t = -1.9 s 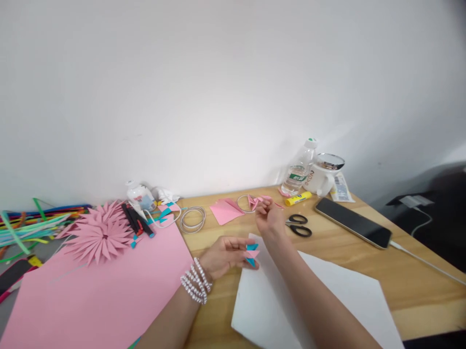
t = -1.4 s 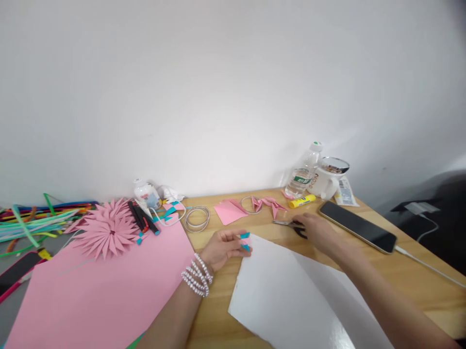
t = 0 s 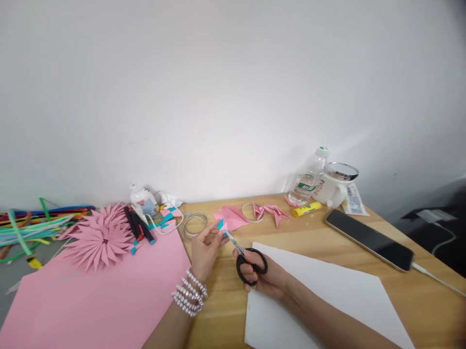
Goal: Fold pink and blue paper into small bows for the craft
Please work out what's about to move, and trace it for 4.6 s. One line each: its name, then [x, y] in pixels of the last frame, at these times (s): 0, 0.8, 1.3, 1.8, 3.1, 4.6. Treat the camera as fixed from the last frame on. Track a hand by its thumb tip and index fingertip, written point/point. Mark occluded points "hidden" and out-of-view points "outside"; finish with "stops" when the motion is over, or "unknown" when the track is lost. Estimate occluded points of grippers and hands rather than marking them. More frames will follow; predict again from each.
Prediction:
black-handled scissors: [243, 256] [243, 257] [239, 258] [241, 254] [239, 256] [255, 243]
left hand: [226, 232]/[222, 221] [226, 233]/[222, 221] [225, 233]/[220, 221] [226, 233]/[219, 221] [228, 234]/[225, 229] [214, 230]/[210, 232]
right hand: [244, 252]/[236, 256] [244, 253]/[236, 259] [238, 258]/[231, 260] [243, 253]/[233, 256] [240, 264]/[241, 272] [247, 245]/[247, 237]

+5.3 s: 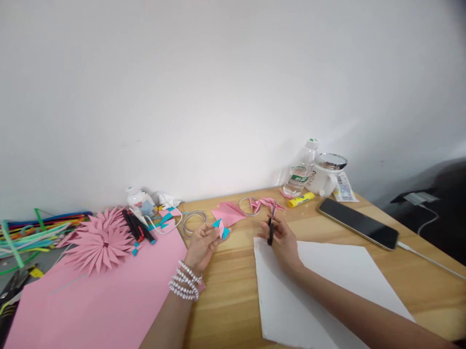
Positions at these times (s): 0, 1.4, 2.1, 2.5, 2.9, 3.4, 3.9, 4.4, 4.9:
small pink and blue folded paper bow: [221, 230] [223, 228] [230, 228] stops
black-handled scissors: [272, 225] [274, 213] stops
left hand: [222, 230]/[217, 230] [222, 229]/[219, 232] [233, 231]/[230, 231] stops
right hand: [262, 227]/[268, 217] [231, 238]/[228, 236] [234, 233]/[237, 239] [235, 233]/[238, 236] [236, 232]/[239, 234] [235, 232]/[240, 236] [237, 231]/[240, 233] [235, 232]/[240, 233] [238, 231]/[238, 226]

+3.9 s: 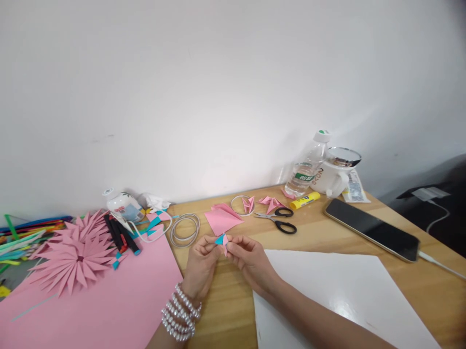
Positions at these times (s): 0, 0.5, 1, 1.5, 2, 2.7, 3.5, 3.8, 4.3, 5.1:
right hand: [230, 246]/[234, 248] [228, 248]/[234, 248] [231, 246]/[232, 238] [232, 244]/[231, 231] [232, 242]/[230, 246] [227, 250]/[228, 250] [228, 245]/[228, 248] [230, 242]/[235, 250] [231, 242]/[234, 249] [228, 247]/[226, 244]

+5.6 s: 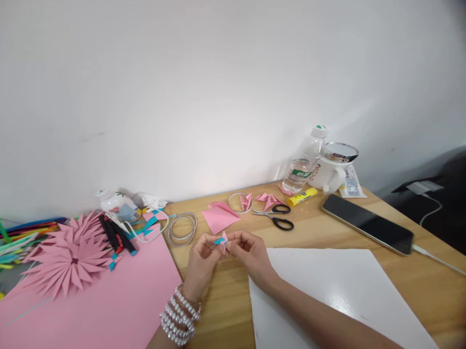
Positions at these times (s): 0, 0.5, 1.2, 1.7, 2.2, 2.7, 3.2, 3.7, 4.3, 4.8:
small pink and blue folded paper bow: [221, 241] [214, 241] [229, 259] [247, 277] [248, 281] [223, 248] [221, 249] [222, 249] [224, 246] [224, 245]
left hand: [226, 246]/[223, 245] [218, 243]/[215, 241] [232, 262]/[230, 255] [253, 283]/[247, 273] [256, 288]/[250, 277] [226, 255]/[227, 248] [223, 247]/[223, 248] [228, 252]/[225, 246] [227, 247]/[227, 243] [228, 249]/[228, 243]
right hand: [226, 245]/[225, 243] [225, 244]/[227, 250] [266, 216]/[264, 237] [266, 214]/[265, 233] [267, 244]/[269, 249] [241, 239]/[236, 239] [227, 253]/[224, 248] [226, 249]/[229, 249] [226, 249]/[230, 250] [228, 248]/[231, 244]

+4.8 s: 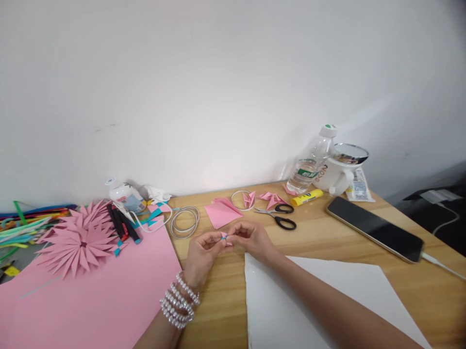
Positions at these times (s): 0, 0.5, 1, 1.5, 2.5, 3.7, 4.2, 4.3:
small pink and blue folded paper bow: [225, 238] [213, 230] [209, 228] [212, 225] [203, 223] [205, 225] stops
black-handled scissors: [275, 214] [275, 214] [269, 217] [255, 223] [247, 230] [229, 244] stops
left hand: [228, 242]/[228, 237] [216, 232]/[213, 230] [211, 229]/[209, 225] [211, 231]/[210, 225] [203, 225]/[200, 223] [203, 225]/[202, 219] [206, 227]/[206, 220] [206, 227]/[206, 220]
right hand: [228, 241]/[231, 238] [244, 222]/[236, 219] [254, 225]/[245, 217] [249, 222]/[242, 218] [243, 218]/[232, 227] [230, 253]/[218, 243] [229, 254]/[218, 246] [229, 254]/[220, 247]

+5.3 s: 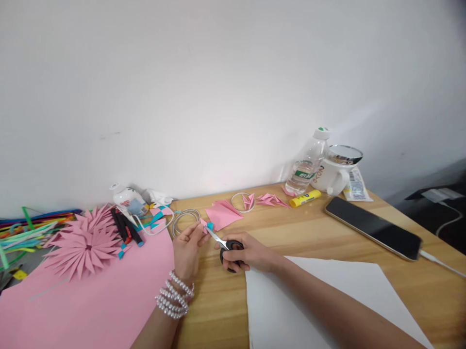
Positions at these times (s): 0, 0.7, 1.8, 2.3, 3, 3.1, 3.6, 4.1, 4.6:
black-handled scissors: [224, 246] [223, 246] [228, 243] [229, 237] [231, 234] [230, 234] [245, 220] [245, 228] [243, 224]
left hand: [203, 226]/[204, 223] [203, 227]/[202, 222] [205, 227]/[206, 226] [211, 236]/[211, 223] [212, 233]/[209, 222] [212, 234]/[209, 224] [200, 227]/[198, 221] [206, 233]/[205, 225] [211, 235]/[209, 224]
right hand: [223, 256]/[216, 251] [222, 255]/[218, 252] [235, 245]/[221, 233] [227, 244]/[229, 251] [232, 239]/[224, 237] [230, 241]/[229, 250] [240, 222]/[242, 217] [246, 222]/[245, 220] [249, 226]/[242, 219]

